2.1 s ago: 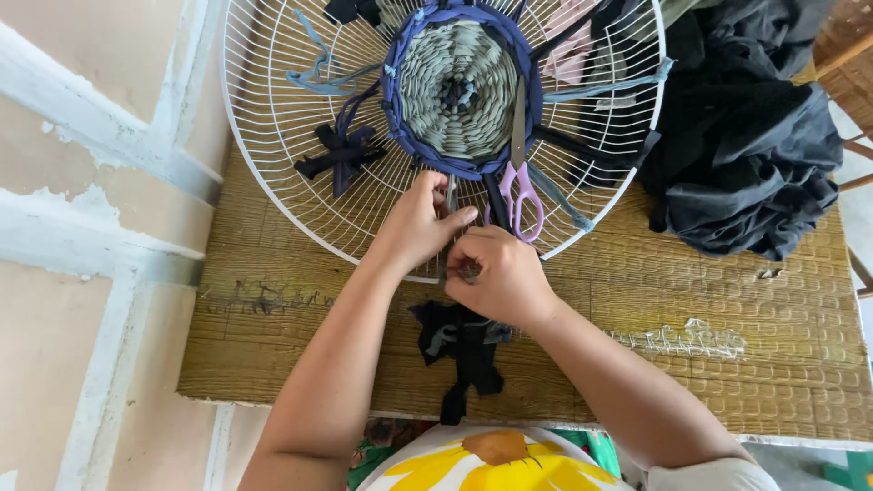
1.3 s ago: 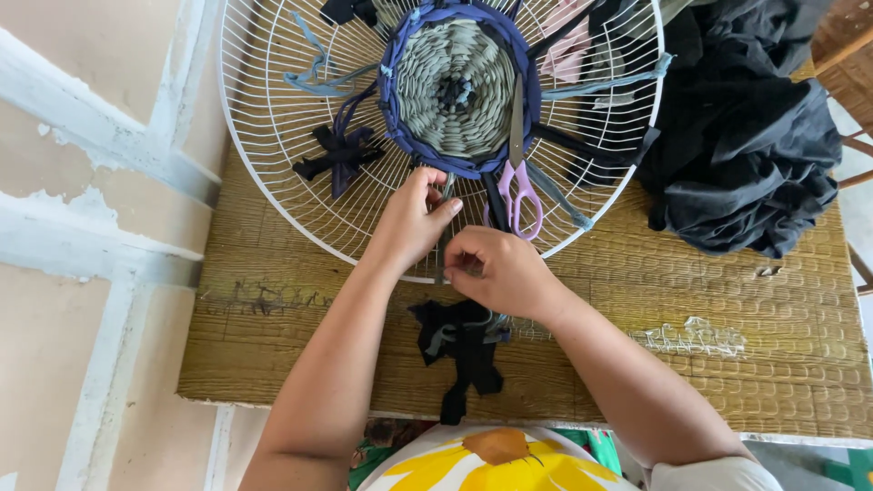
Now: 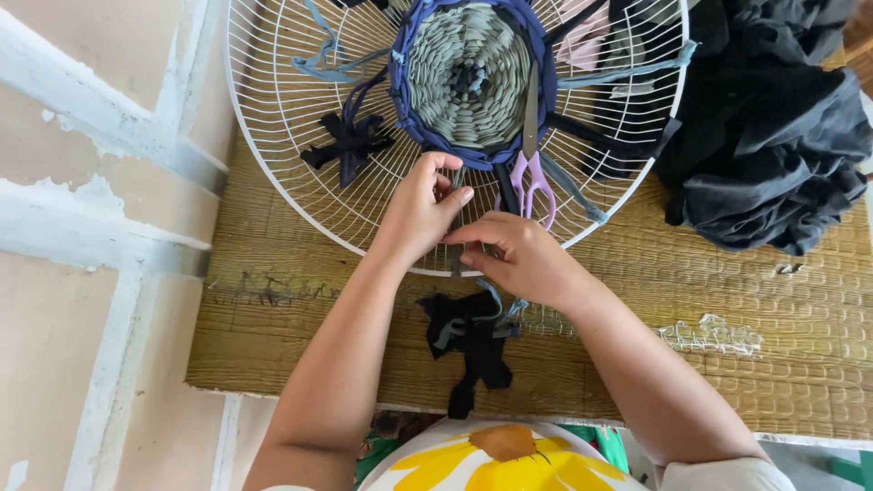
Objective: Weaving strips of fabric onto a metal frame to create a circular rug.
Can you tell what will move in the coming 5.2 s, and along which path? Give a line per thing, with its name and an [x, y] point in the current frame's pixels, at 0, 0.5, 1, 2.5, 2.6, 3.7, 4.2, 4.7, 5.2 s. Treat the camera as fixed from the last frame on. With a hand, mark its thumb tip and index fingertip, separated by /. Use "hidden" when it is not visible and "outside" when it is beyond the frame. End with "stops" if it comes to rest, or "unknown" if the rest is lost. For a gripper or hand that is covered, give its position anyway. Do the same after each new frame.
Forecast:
lilac-handled scissors: [528, 155] [528, 155] [528, 155] [528, 155] [529, 158] [416, 161] [426, 158] [437, 157] [520, 157]
gray-green fabric strip: [456, 225] [460, 228] [451, 229] [414, 141] [416, 141] hidden hidden hidden [420, 144]
left hand: [470, 192]/[455, 164] [472, 196]/[460, 170] [461, 178]/[449, 157] [401, 165]/[403, 127] [414, 154]/[398, 120] [405, 141]/[426, 136] [410, 144]/[430, 129] [426, 153]/[439, 129] [426, 157]/[413, 112]
right hand: [464, 260]/[452, 242] [476, 234]/[474, 227] [484, 227]/[481, 218] [542, 175]/[545, 170] [535, 191]/[550, 190] [467, 224]/[470, 213] [455, 215]/[476, 189] [455, 213]/[461, 193] [544, 217]/[561, 176]

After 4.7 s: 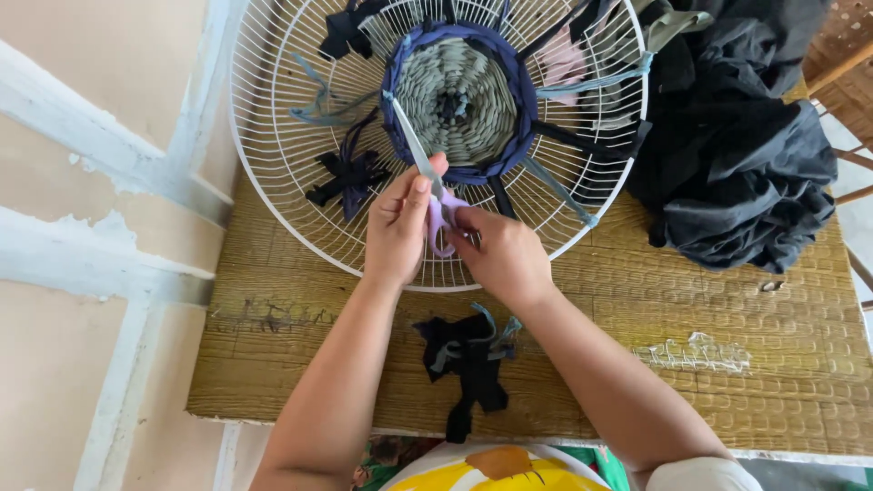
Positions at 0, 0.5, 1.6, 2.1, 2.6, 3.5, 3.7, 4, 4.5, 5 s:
lilac-handled scissors: [434, 185] [510, 185] [514, 235] [509, 235] [544, 123] stops
gray-green fabric strip: hidden [418, 174] [436, 205] [454, 217] [444, 210] [452, 232] [451, 234] [459, 228] [458, 181] [463, 186]
left hand: [424, 182]/[436, 160] [424, 186]/[411, 145] [457, 216]/[467, 191] [469, 233]/[481, 216] [442, 194]/[434, 183] [446, 199]/[444, 206] [460, 205]/[450, 192] [458, 203]/[445, 196] [445, 188]/[446, 179] [445, 188]/[453, 211]
right hand: [452, 237]/[457, 218] [536, 239]/[550, 201] [555, 277]/[543, 250] [542, 270]/[543, 261] [536, 190]/[545, 177] [472, 200]/[470, 195] [467, 195]/[469, 193] [468, 197]/[475, 194] [521, 142]/[529, 135] [479, 205]/[474, 199]

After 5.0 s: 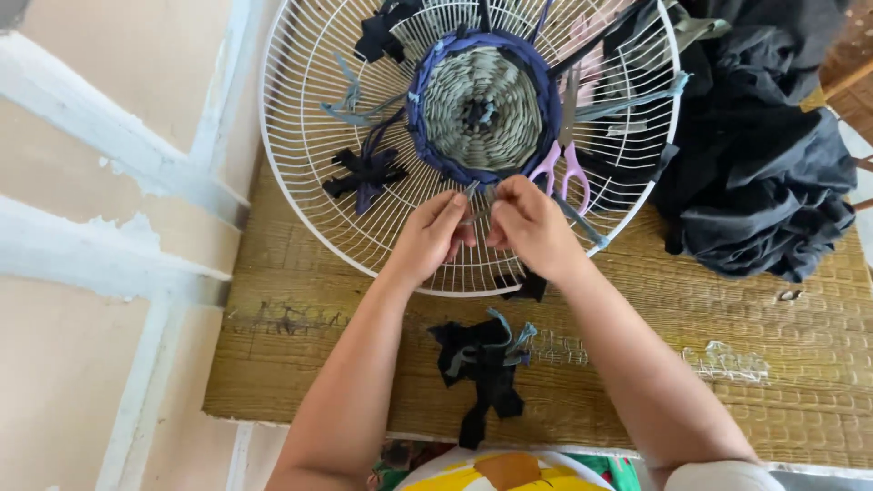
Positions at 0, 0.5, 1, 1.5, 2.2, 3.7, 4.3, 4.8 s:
white wire frame with woven rug: [480, 113] [480, 113] [480, 113] [480, 113] [480, 113] [502, 141] stops
gray-green fabric strip: [477, 195] [474, 212] [486, 216] [482, 210] [489, 208] [469, 222] [524, 224] [498, 238]
left hand: [459, 197]/[467, 220] [468, 213]/[465, 237] [481, 224]/[482, 245] [483, 233]/[479, 236] [464, 219]/[474, 246] [436, 208]/[446, 217] [489, 243]/[480, 215] [488, 245]/[483, 237]
right hand: [493, 214]/[487, 208] [502, 192]/[490, 205] [499, 212]/[500, 204] [515, 209]/[511, 164] [490, 236]/[473, 220] [531, 226]/[529, 238] [522, 234]/[535, 220] [514, 239]/[514, 225]

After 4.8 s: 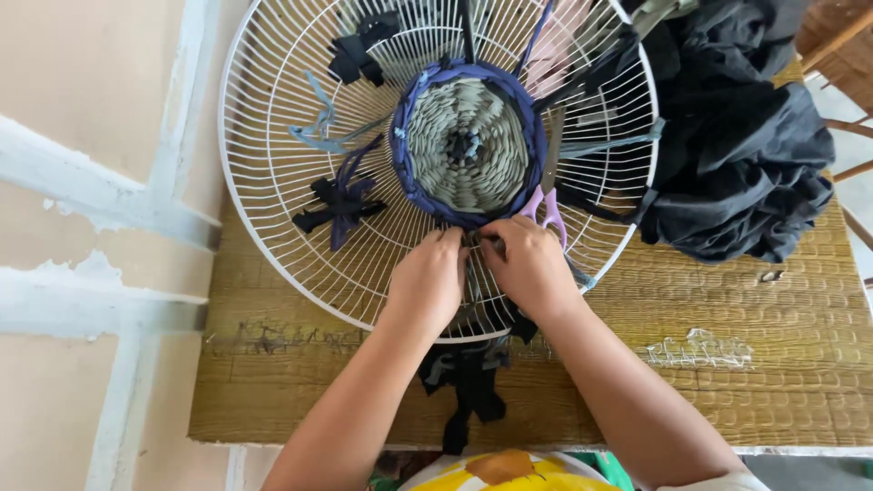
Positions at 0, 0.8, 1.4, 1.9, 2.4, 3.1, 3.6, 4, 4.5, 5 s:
gray-green fabric strip: [472, 243] [459, 240] [469, 236] [459, 225] [472, 241] [458, 229] [467, 232] [470, 232] [471, 220] [476, 226]
left hand: [463, 251]/[457, 243] [439, 222]/[438, 228] [459, 232]/[456, 231] [443, 217]/[457, 221] [475, 254]/[470, 245] [459, 248]/[452, 244] [461, 241]/[464, 228] [469, 247]/[468, 235] [452, 224]/[448, 221] [455, 227]/[449, 230]
right hand: [488, 243]/[488, 229] [485, 246]/[487, 244] [484, 253]/[488, 250] [484, 261]/[482, 256] [490, 247]/[474, 225] [479, 247]/[476, 236] [475, 252]/[479, 240] [470, 252]/[476, 229] [542, 191]/[535, 222] [496, 225]/[507, 229]

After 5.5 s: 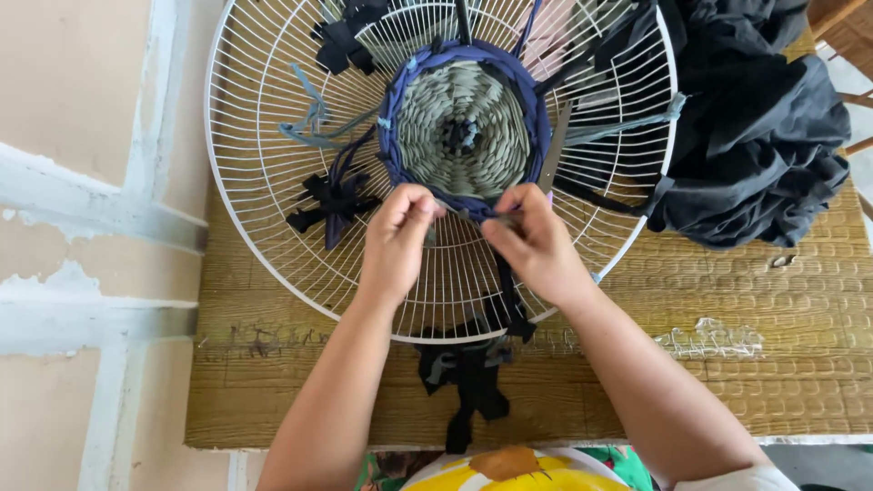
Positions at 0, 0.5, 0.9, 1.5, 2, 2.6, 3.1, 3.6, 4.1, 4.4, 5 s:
lilac-handled scissors: [546, 183] [546, 183] [546, 183] [546, 183] [546, 183] [546, 183] [540, 202] [557, 194] [485, 227] [445, 222] [449, 227]
gray-green fabric strip: [464, 215] [442, 237] [441, 232] [463, 231] [468, 233] [450, 234] [445, 233] [435, 215] [421, 259] [414, 283] [408, 283]
left hand: [431, 201]/[433, 208] [395, 192]/[400, 202] [375, 191]/[378, 200] [467, 239]/[452, 231] [459, 222]/[459, 228] [465, 225]/[455, 240] [454, 233]/[451, 233] [433, 201]/[429, 205] [459, 242]/[471, 201] [436, 202]/[455, 199] [408, 197]/[408, 160]
right hand: [494, 217]/[505, 213] [474, 251]/[484, 257] [470, 260]/[481, 264] [480, 236]/[481, 234] [481, 242]/[489, 248] [458, 277]/[460, 258] [544, 221]/[565, 211] [557, 213]/[569, 187] [517, 239]/[511, 204] [491, 253]/[494, 226] [500, 250]/[502, 220]

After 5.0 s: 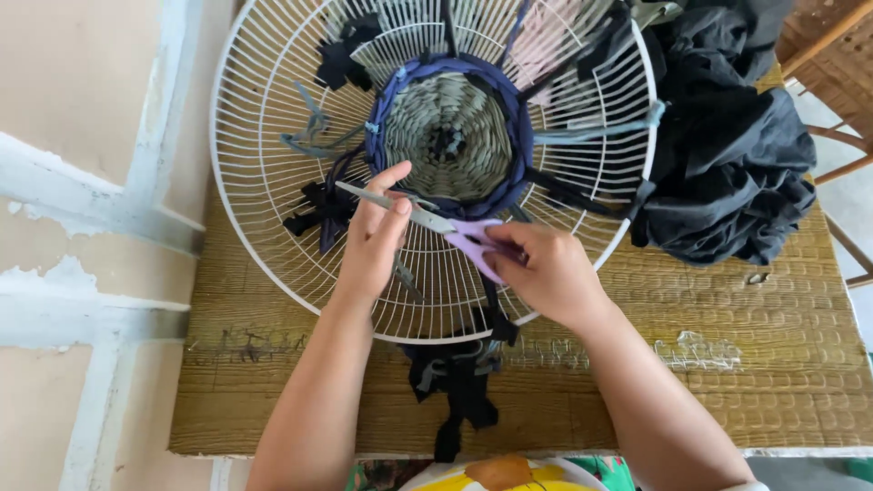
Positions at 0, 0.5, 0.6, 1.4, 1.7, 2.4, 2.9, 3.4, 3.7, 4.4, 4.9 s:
lilac-handled scissors: [445, 226] [472, 233] [468, 235] [473, 232] [474, 230] [473, 240] [518, 164] [535, 167] [517, 161] stops
gray-green fabric strip: [405, 277] [388, 194] [376, 183] [397, 187] [412, 202] [420, 203] [286, 225] stops
black fabric strip: [490, 291] [490, 291] [490, 291] [490, 291] [490, 291] [490, 291] [490, 291] [457, 308] [432, 279] [430, 273] [436, 285]
left hand: [405, 200]/[405, 166] [391, 185]/[388, 180] [378, 172]/[371, 173] [402, 182]/[397, 181] [423, 201]/[420, 193] [427, 205]/[422, 197] [433, 217]/[442, 207] [464, 301]/[457, 279] [437, 288]/[438, 256] [435, 227]/[420, 225] [446, 260]/[448, 249]
right hand: [492, 252]/[494, 224] [509, 270]/[510, 280] [502, 268]/[507, 290] [506, 253]/[504, 281] [511, 248]/[507, 276] [499, 278]/[504, 288] [508, 248]/[517, 214] [552, 215]/[582, 186] [539, 199]/[563, 183] [452, 320]/[449, 313] [443, 329]/[447, 317]

